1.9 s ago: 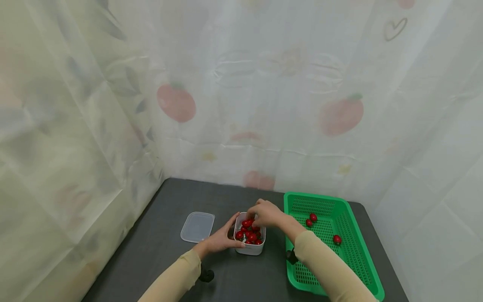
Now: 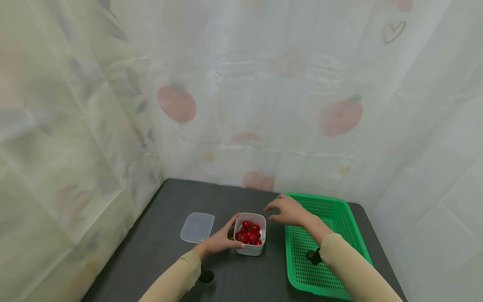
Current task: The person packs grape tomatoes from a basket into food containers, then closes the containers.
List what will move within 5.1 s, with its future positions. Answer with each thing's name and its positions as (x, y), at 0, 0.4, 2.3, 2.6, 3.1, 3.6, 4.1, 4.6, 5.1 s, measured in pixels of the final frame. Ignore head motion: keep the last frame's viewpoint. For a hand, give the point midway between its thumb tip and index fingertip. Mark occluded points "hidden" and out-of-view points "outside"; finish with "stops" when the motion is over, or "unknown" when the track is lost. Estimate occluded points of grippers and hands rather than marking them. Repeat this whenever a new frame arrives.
red grape tomato: hidden hidden hidden hidden hidden (310, 224) (295, 215) (278, 211) hidden

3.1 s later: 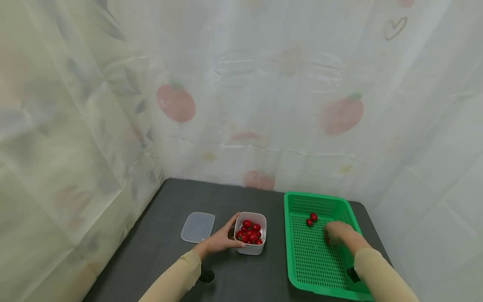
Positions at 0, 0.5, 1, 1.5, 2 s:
red grape tomato: hidden (311, 224) (296, 214) (278, 210) hidden
right hand: (326, 244) (307, 227) (291, 217) (273, 214) unknown

